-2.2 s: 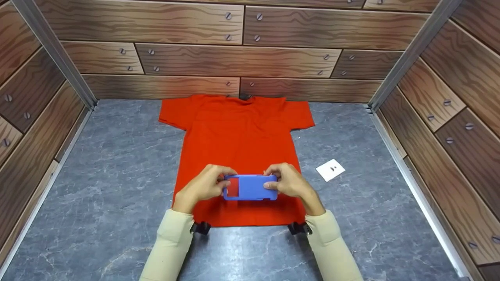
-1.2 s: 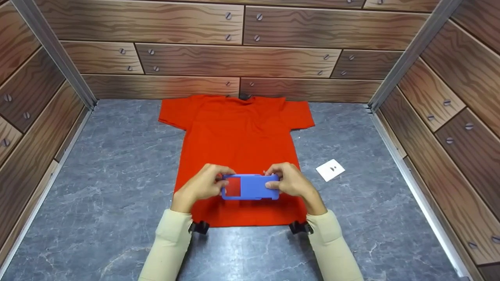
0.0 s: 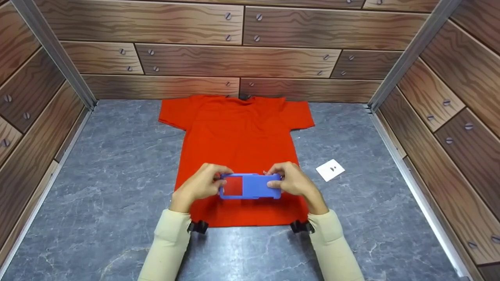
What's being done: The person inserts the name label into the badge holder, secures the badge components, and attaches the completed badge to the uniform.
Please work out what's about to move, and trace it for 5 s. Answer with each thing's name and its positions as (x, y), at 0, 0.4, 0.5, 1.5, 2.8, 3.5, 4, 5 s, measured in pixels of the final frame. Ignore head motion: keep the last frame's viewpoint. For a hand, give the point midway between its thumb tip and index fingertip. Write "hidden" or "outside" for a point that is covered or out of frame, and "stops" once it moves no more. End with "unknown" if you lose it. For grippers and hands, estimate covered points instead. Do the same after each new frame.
blue badge holder frame with clear window: (239, 187) (238, 187) (238, 187) (234, 186) (224, 182) stops
left hand: (239, 182) (238, 182) (237, 182) (233, 181) (224, 180) stops
right hand: (273, 184) (275, 185) (275, 185) (277, 184) (281, 186) (280, 189) (278, 190) (279, 193)

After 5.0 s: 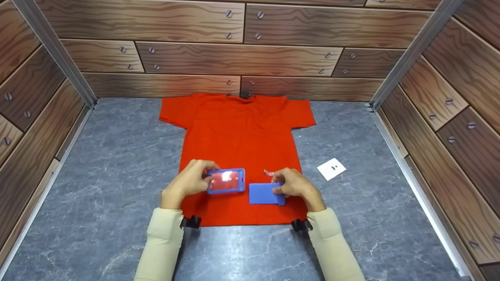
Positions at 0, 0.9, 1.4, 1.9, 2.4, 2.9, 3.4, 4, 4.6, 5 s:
right hand: (280, 192) (280, 192) (280, 191) (281, 191) (283, 190) (284, 188) (291, 181) (316, 171) (334, 168) (342, 167)

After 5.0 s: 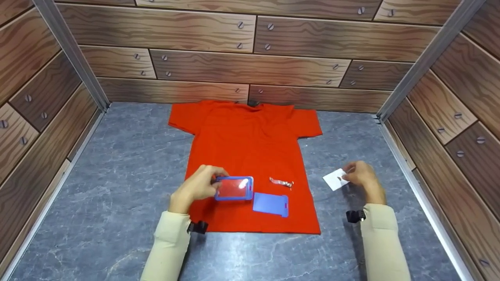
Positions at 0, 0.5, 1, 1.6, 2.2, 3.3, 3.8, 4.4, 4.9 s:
white name label: (337, 179) (337, 179) (334, 181) (333, 180) (326, 176) (309, 181) (303, 181) (298, 180) (293, 182)
right hand: (348, 178) (352, 178) (347, 180) (348, 178) (341, 176) (325, 181) (319, 180) (314, 180) (308, 181)

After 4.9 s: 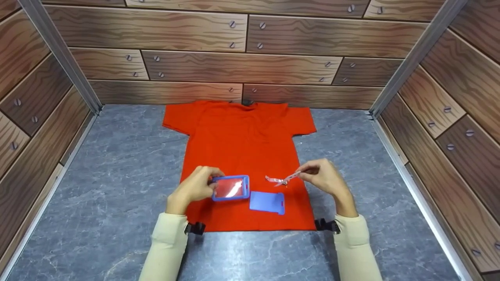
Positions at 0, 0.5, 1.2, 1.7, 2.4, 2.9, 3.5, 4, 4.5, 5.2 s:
blue badge holder frame with clear window: (230, 188) (232, 187) (235, 189) (236, 189) (237, 189) (238, 188) (238, 188) (240, 187) stops
white name label: (288, 179) (284, 179) (279, 180) (275, 178) (269, 180) (266, 181) (264, 182) stops
left hand: (229, 185) (231, 184) (234, 186) (236, 185) (237, 185) (238, 185) (239, 184) stops
right hand: (303, 178) (299, 179) (293, 180) (290, 180) (284, 182) (282, 184) (281, 185) (280, 186) stops

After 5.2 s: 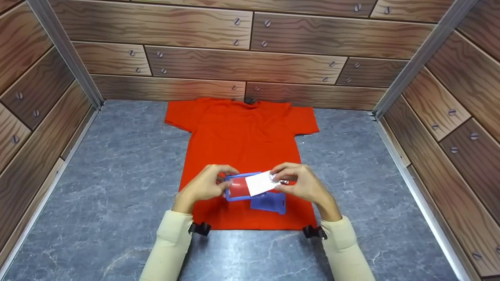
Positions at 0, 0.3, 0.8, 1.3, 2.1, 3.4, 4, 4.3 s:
blue badge holder frame with clear window: (244, 187) (244, 186) (244, 183) (245, 184) (249, 186) (256, 194) stops
white name label: (262, 183) (263, 181) (264, 178) (260, 185) (260, 184) (259, 193) (258, 195) (255, 195)
left hand: (244, 183) (244, 182) (243, 181) (244, 181) (248, 183) (255, 190) stops
right hand: (279, 187) (280, 186) (280, 184) (275, 187) (275, 184) (272, 189) stops

